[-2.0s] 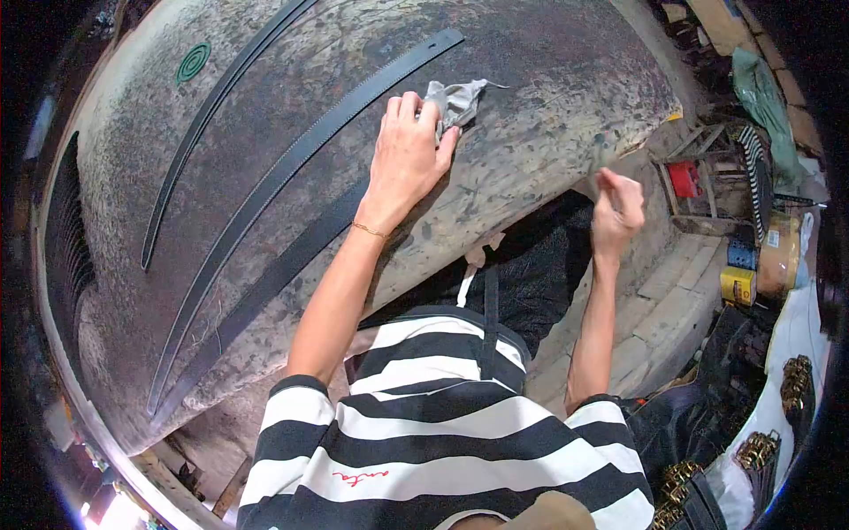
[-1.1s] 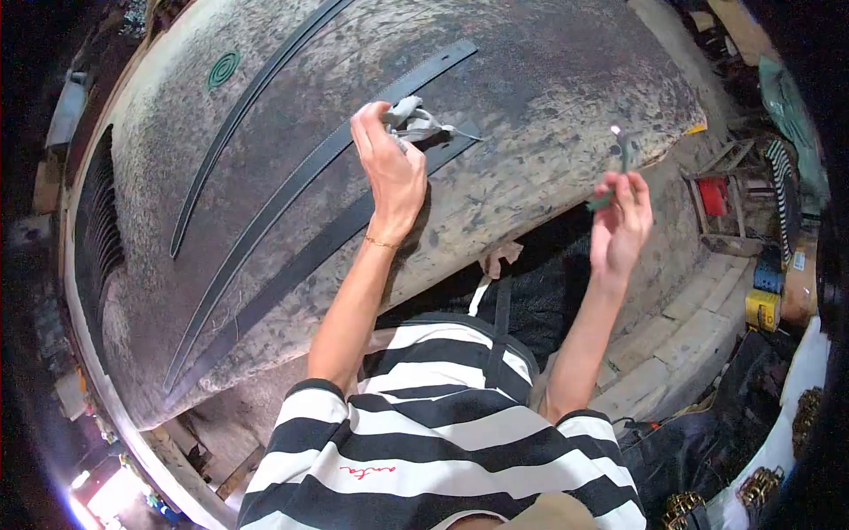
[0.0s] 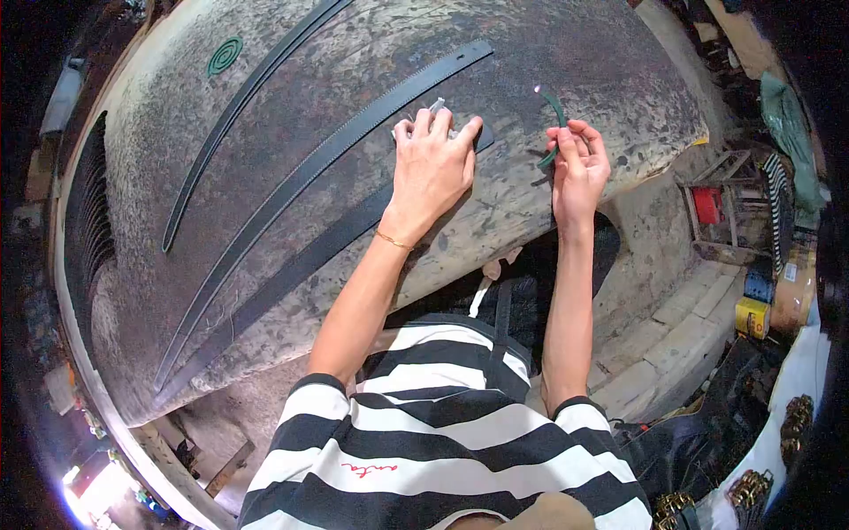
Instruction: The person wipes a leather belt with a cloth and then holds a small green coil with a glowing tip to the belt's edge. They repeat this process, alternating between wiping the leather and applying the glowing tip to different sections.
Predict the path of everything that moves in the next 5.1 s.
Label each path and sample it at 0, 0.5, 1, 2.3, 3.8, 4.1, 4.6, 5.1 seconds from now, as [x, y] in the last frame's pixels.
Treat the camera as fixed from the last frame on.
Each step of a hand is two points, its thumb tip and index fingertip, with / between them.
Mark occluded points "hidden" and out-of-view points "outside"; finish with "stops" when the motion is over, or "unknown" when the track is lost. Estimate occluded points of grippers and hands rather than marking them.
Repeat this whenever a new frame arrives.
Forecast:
grey cloth rag: [436, 115] [434, 118] [434, 117] [434, 125] [484, 127] [486, 127] [427, 109] [427, 105]
green incense coil piece with glowing tip: [561, 119] [561, 119] [563, 116] [508, 116] [553, 104] [553, 103] [551, 104] [546, 103]
left hand: [469, 144]/[476, 121] [468, 147]/[482, 123] [468, 147]/[481, 124] [432, 132]/[424, 118] [473, 130]/[472, 112] [479, 135]/[473, 117] [450, 132]/[451, 107] [458, 134]/[460, 112]
right hand: [563, 131]/[569, 121] [562, 130]/[567, 120] [563, 128]/[568, 117] [520, 121]/[519, 114] [561, 114]/[563, 108] [560, 115]/[562, 109] [559, 115]/[561, 109] [555, 114]/[555, 107]

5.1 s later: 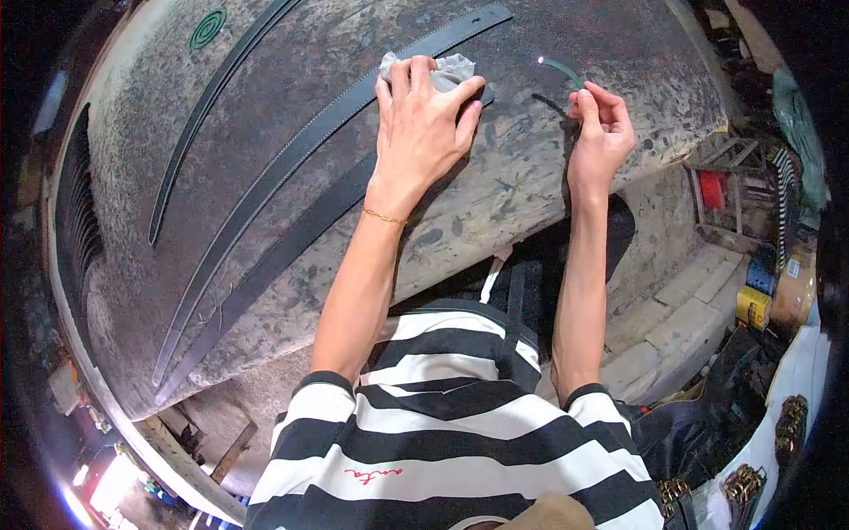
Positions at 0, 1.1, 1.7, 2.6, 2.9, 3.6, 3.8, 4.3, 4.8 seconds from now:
grey cloth rag: [440, 72] [440, 66] [447, 61] [457, 53] [495, 82] [462, 57] [348, 31] [397, 91] [437, 172]
green incense coil piece with glowing tip: [574, 77] [516, 71] [515, 71] [564, 62] [588, 62] [623, 101] [674, 186] [618, 173] [633, 164]
dark leather belt: [312, 221] [312, 221] [312, 221] [312, 221] [312, 221] [312, 221] [312, 221] [312, 221] [312, 285]
left hand: [476, 105]/[479, 81] [439, 86]/[430, 54] unknown
right hand: [585, 89]/[585, 82] [528, 78]/[528, 73] [527, 76]/[528, 73] [572, 71]/[574, 65] [596, 77]/[598, 72] [627, 120]/[628, 104] [674, 190]/[674, 177] [620, 193]/[628, 191] [621, 177]/[631, 176]

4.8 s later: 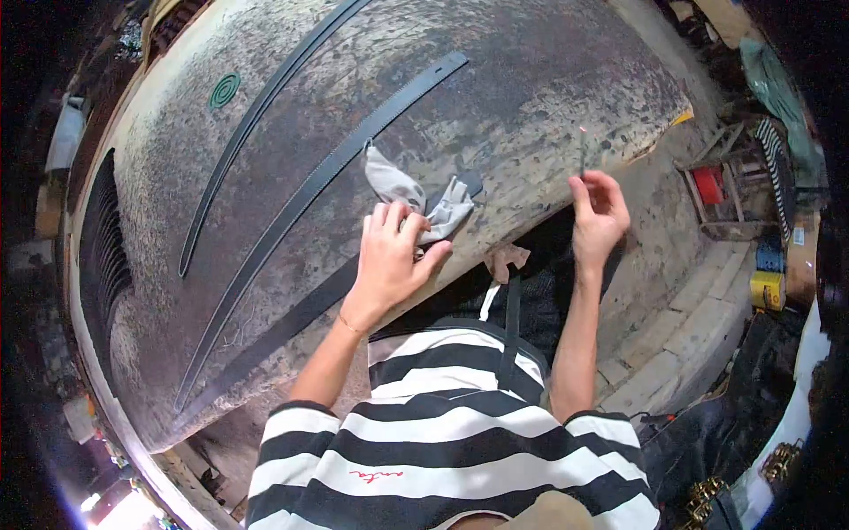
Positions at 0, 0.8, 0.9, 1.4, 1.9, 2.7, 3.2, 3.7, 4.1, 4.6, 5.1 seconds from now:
grey cloth rag: [422, 201] [337, 189] [337, 189] [337, 189] [337, 189] [337, 189] [337, 189] [337, 189] [337, 189] [319, 187] [356, 176]
green incense coil piece with glowing tip: [582, 162] [537, 119] [537, 119] [541, 116] [529, 117] [490, 143] [488, 145] [491, 143] [494, 138] [518, 115] [528, 112]
dark leather belt: [322, 298] [341, 273] [341, 273] [341, 273] [346, 265] [355, 259] [353, 259] [351, 261] [349, 262] [323, 300] [323, 300]
left hand: [441, 242]/[420, 231] [461, 195]/[462, 162] [461, 197]/[465, 163] [460, 196]/[468, 163] [463, 193]/[447, 170] stops
right hand: [574, 176]/[583, 172] [534, 134]/[543, 126] [532, 135]/[541, 128] [537, 133]/[546, 126] [537, 130]/[538, 119] [503, 134]/[500, 135] [501, 137]/[497, 139] [506, 138]/[502, 136] [510, 134]/[505, 126] [532, 111]/[531, 102] [542, 115]/[532, 104]

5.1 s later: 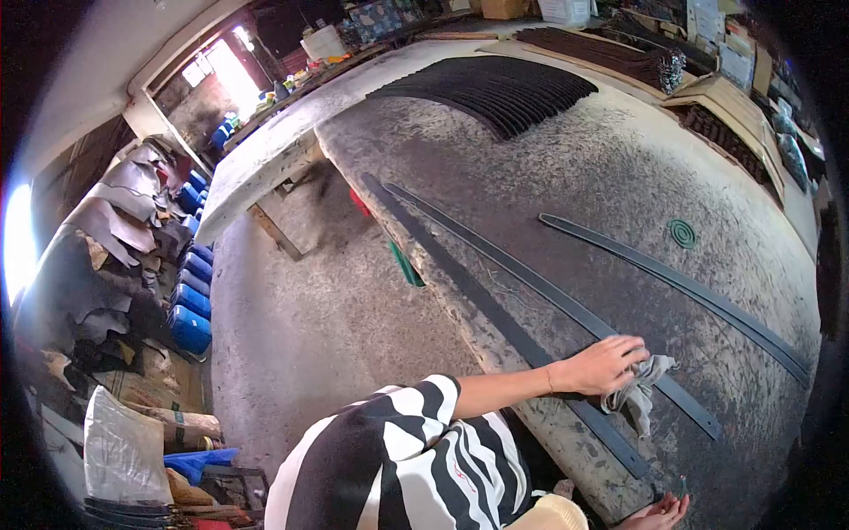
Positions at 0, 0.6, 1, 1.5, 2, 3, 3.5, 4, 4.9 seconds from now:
grey cloth rag: [639, 387] [649, 428] [648, 456] [653, 455] [653, 458] [647, 411] [641, 393] stops
green incense coil piece with glowing tip: [683, 493] [693, 491] [696, 495] outside outside [676, 503] stops
dark leather belt: [494, 311] [494, 311] [494, 311] [494, 311] [494, 311] [494, 311] [494, 311] [494, 311] [611, 419]
left hand: [628, 378]/[638, 358] [645, 435]/[655, 433] [637, 476]/[651, 472] [639, 476]/[651, 472] [639, 476]/[653, 470] [651, 424]/[667, 415] [637, 471]/[654, 468] [637, 471]/[654, 468] [647, 468]/[657, 465]
right hand: [682, 502]/[689, 494] [684, 499]/[691, 496] [684, 502]/[692, 499] outside outside [665, 509]/[671, 509] stops

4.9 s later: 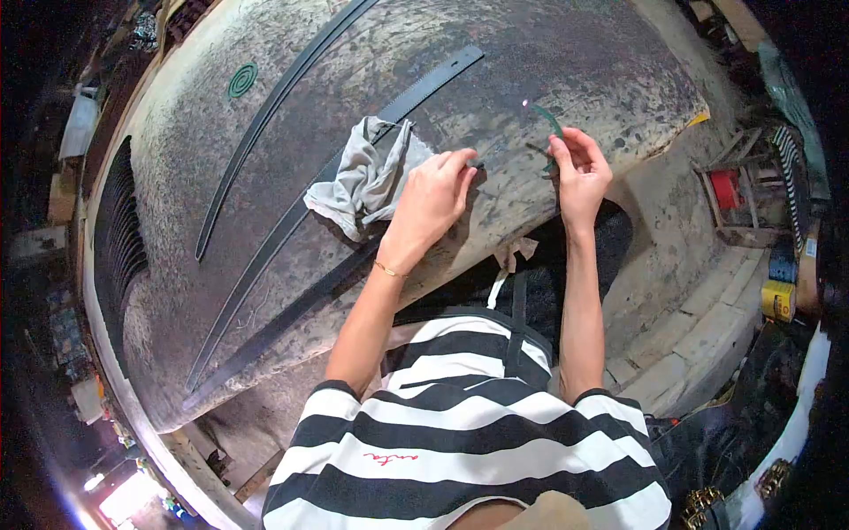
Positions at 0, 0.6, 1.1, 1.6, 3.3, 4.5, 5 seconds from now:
green incense coil piece with glowing tip: [554, 123] [561, 121] [544, 136] [553, 138] [523, 167] stops
dark leather belt: [333, 278] [335, 275] [310, 278] stops
left hand: [473, 171]/[473, 156] [474, 178]/[474, 174] [399, 177]/[384, 152] [486, 202]/[478, 183] [365, 197]/[342, 167] stops
right hand: [556, 138]/[561, 129] [561, 137]/[565, 128] [556, 146]/[553, 135] [566, 143]/[562, 133] [537, 171]/[532, 161] stops

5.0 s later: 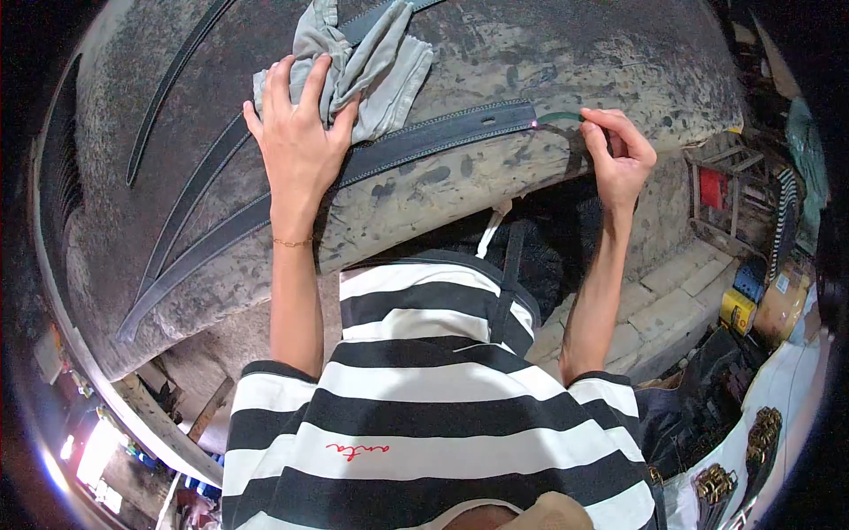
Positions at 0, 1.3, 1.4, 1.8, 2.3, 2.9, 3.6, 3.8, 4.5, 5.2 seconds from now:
grey cloth rag: [352, 73] [352, 73] [352, 73] [352, 73] [352, 73] [457, 52] [569, 119] [570, 118] [564, 119] [561, 96]
green incense coil piece with glowing tip: [568, 114] [568, 114] [573, 112] [575, 112] [571, 113] [623, 102] [687, 159] [687, 156] [689, 146] [653, 82]
left hand: [348, 98]/[326, 56] [349, 98]/[328, 56] [349, 98]/[327, 56] [347, 97]/[327, 57] [348, 96]/[328, 57] [438, 110]/[446, 76] [543, 155]/[556, 134] [544, 157]/[552, 136] [536, 151]/[537, 132] [525, 150]/[555, 128]
right hand: [587, 122]/[586, 110] [586, 123]/[585, 110] [589, 120]/[589, 109] [590, 122]/[591, 108] [587, 121]/[587, 110] [636, 116]/[640, 102] [674, 173]/[686, 168] [667, 166]/[677, 160] [682, 163]/[684, 156] [645, 97]/[653, 96]

